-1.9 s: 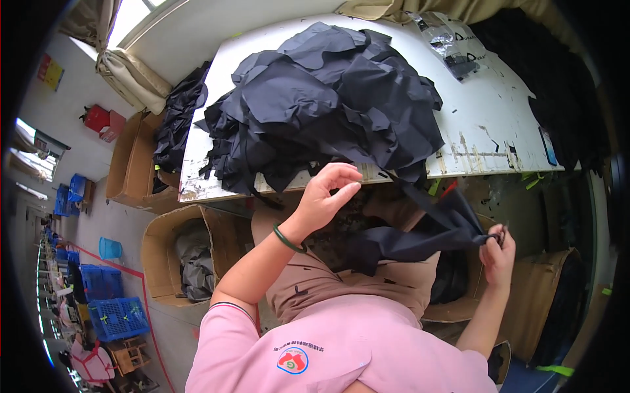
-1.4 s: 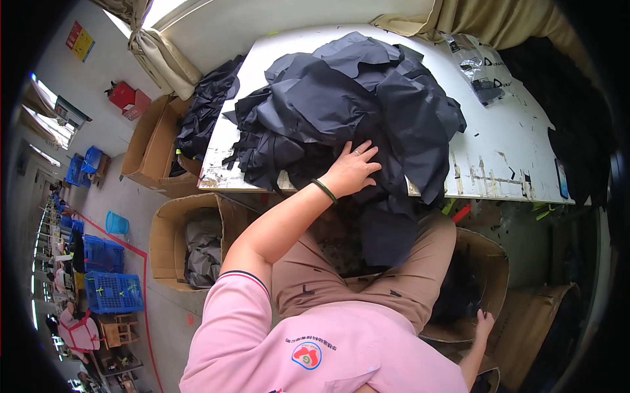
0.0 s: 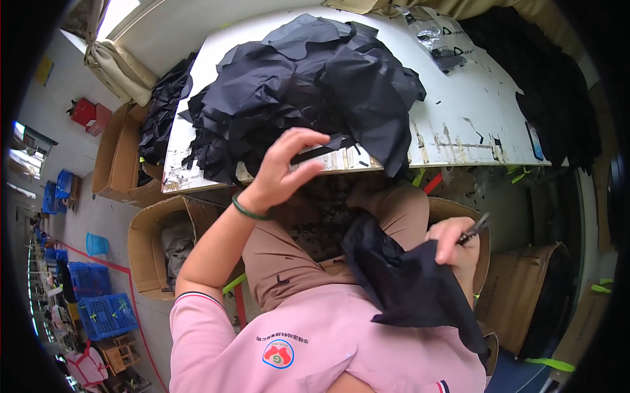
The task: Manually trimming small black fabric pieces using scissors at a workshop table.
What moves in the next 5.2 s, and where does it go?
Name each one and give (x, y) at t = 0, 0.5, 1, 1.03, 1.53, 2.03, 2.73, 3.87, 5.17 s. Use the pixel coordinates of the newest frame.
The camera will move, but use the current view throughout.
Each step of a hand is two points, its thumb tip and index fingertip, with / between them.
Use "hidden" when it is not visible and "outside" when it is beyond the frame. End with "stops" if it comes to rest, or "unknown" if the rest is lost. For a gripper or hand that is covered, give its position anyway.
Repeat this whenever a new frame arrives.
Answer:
small thread scissors: (472, 230) (381, 153) (303, 195) (306, 194) hidden hidden hidden hidden (375, 165)
black fabric piece: (411, 280) (310, 189) (284, 176) (284, 177) (413, 192) (425, 186) (447, 213) (400, 178) (322, 186)
left hand: (318, 168)/(321, 135) (302, 187)/(318, 178) (276, 180)/(287, 180) (278, 185)/(287, 185) (316, 205)/(311, 195) (325, 216)/(325, 207) (337, 218)/(337, 214) (286, 148)/(295, 143) (295, 153)/(307, 141)
right hand: (447, 256)/(434, 252) (364, 155)/(357, 147) (293, 199)/(296, 198) (296, 198)/(299, 200) (422, 207)/(422, 207) (420, 218)/(421, 217) (419, 236)/(418, 225) (397, 206)/(403, 206) (362, 173)/(355, 172)

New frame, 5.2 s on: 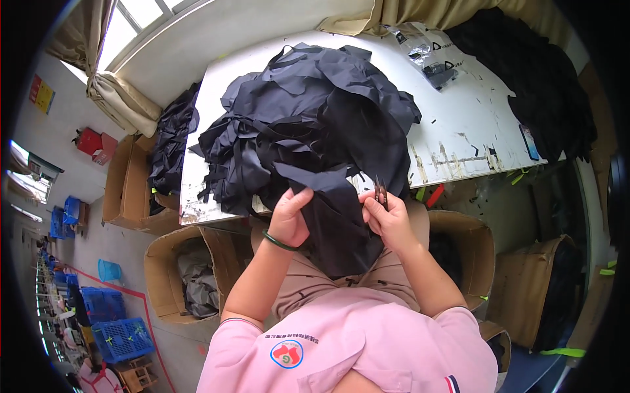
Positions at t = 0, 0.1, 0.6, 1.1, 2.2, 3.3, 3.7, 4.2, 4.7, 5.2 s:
small thread scissors: (380, 194) (380, 195) (341, 213) (370, 239) (408, 184) (368, 218) (368, 222) (371, 215) (383, 207) (363, 216)
black fabric piece: (335, 216) (325, 218) (292, 229) (328, 246) (337, 197) (346, 237) (354, 247) (355, 254) (350, 245) (338, 243)
left hand: (309, 189)/(319, 177) (287, 183)/(301, 168) (240, 210)/(253, 191) (330, 237)/(330, 193) (317, 213)/(313, 202) (335, 228)/(337, 221) (340, 229)/(342, 222) (345, 245)/(348, 238) (339, 246)/(337, 239) (335, 234)/(332, 231)
right hand: (368, 202)/(362, 201) (367, 202)/(362, 198) (331, 230)/(329, 219) (382, 233)/(362, 227) (392, 197)/(396, 181) (355, 229)/(361, 220) (354, 231)/(362, 223) (354, 230)/(360, 222) (369, 209)/(370, 197) (356, 230)/(361, 226)

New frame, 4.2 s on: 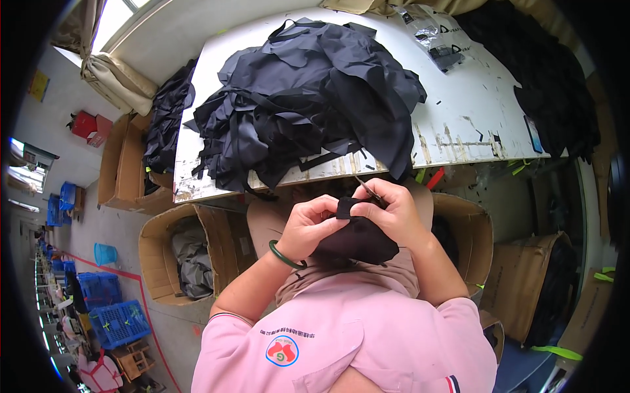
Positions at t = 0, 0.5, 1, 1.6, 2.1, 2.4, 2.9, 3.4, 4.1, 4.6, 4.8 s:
small thread scissors: (372, 194) (385, 185) (364, 194) (350, 216) (351, 216) (348, 215) (352, 218) (364, 216) (364, 227) (365, 241) (364, 249)
black fabric piece: (354, 234) (349, 225) (337, 222) (331, 205) (330, 203) (333, 204) (337, 207) (342, 217) (345, 229) (351, 252) (346, 262)
left hand: (344, 225)/(347, 217) (338, 225)/(336, 218) (333, 213)/(330, 209) (331, 211)/(328, 206) (332, 214)/(331, 210) (334, 216)/(334, 211) (338, 220)/(337, 215) (338, 227)/(338, 219) (340, 240)/(342, 234) (332, 258)/(337, 253) (326, 261)/(333, 259)
right hand: (354, 209)/(360, 200) (369, 188)/(372, 174) (357, 209)/(361, 205) (342, 227)/(354, 231) (338, 228)/(349, 229) (335, 228)/(353, 221) (340, 227)/(356, 224) (354, 231)/(369, 230) (360, 243)/(377, 230) (363, 258)/(380, 244) (362, 268)/(374, 252)

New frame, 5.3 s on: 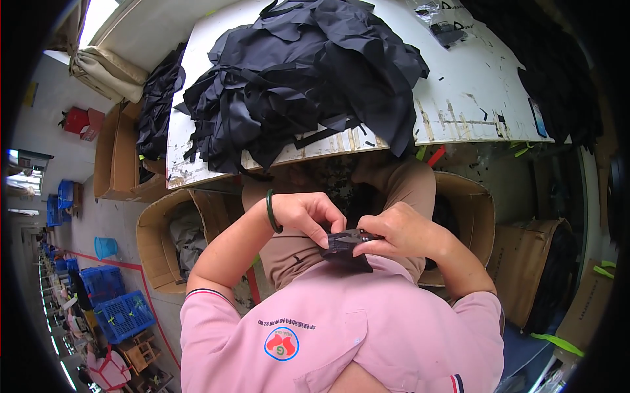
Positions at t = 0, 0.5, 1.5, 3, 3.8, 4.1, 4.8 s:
small thread scissors: (359, 237) (358, 240) (367, 208) (474, 261) (441, 182) (421, 159) (404, 180)
black fabric piece: (345, 252) (345, 254) (344, 206) (431, 220) hidden hidden hidden
black fabric piece: (380, 90) (380, 90) (380, 90) (375, 97) (391, 144) (354, 158) (325, 123)
left hand: (326, 250)/(329, 248) (331, 253)/(334, 251) (344, 204)/(341, 200) (361, 129)/(365, 109) (342, 117)/(353, 111) (294, 135)/(328, 129) (301, 149)/(298, 130)
right hand: (358, 256)/(373, 237) (358, 259)/(374, 239) (359, 226)/(379, 213) (471, 257)/(475, 262) (413, 174)/(432, 133) (387, 161)/(384, 153) (378, 179)/(378, 169)

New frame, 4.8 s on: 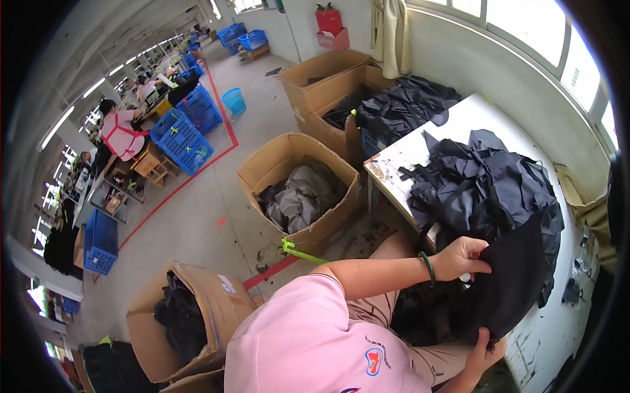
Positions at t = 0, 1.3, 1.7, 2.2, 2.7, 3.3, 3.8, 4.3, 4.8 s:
small thread scissors: (491, 344) (484, 339) (481, 325) (481, 328) (489, 329) (472, 325) (467, 326) stops
black fabric piece: (507, 280) (475, 314) (465, 326) (472, 330) (472, 336) (479, 319) (483, 313) (481, 313) (481, 318)
left hand: (485, 275)/(494, 266) (464, 306)/(487, 289) (459, 309)/(471, 305) (466, 313)/(471, 308) (460, 327)/(469, 325) (466, 308)/(471, 304) (458, 315)/(465, 311) (454, 315)/(462, 312) (453, 320)/(460, 318)
right hand: (483, 330)/(489, 326) (480, 325)/(498, 316) (472, 320)/(479, 320) (473, 323)/(478, 323) (474, 326)/(483, 318) (466, 331)/(459, 334) (456, 325)/(462, 326) (456, 326)/(461, 327) (459, 329)/(458, 333)

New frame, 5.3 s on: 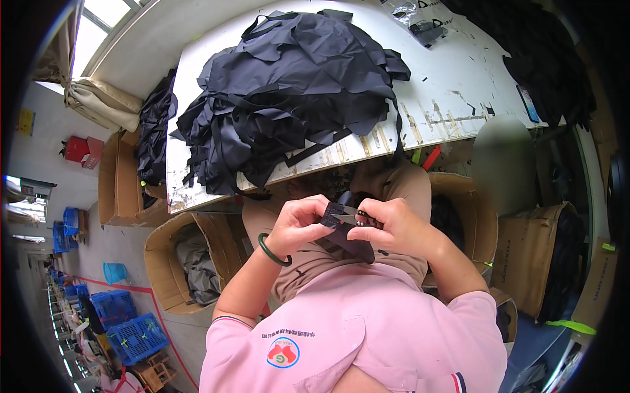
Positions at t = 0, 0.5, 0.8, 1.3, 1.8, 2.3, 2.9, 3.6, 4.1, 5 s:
small thread scissors: (357, 217) (359, 222) (363, 226) (359, 244) (355, 247) (365, 218) (359, 214) (368, 210) (461, 196) hidden
black fabric piece: (344, 226) (343, 231) (343, 244) (339, 261) (338, 264) (339, 227) (341, 226) (339, 223) (387, 225) hidden
left hand: (331, 231)/(331, 226) (335, 239)/(336, 233) (329, 245)/(331, 241) (325, 256)/(329, 254) (329, 260)/(331, 258) (336, 220)/(341, 215) (339, 219)/(344, 211) (340, 221)/(344, 213) (312, 147)/(311, 138) (154, 48)/(171, 30)
right hand: (351, 236)/(369, 225) (355, 238)/(373, 228) (360, 246)/(374, 236) (361, 263)/(371, 243) (357, 264)/(370, 246) (358, 236)/(374, 222) (355, 235)/(372, 218) (360, 229)/(377, 215) (452, 199)/(455, 203) (471, 200)/(465, 202)

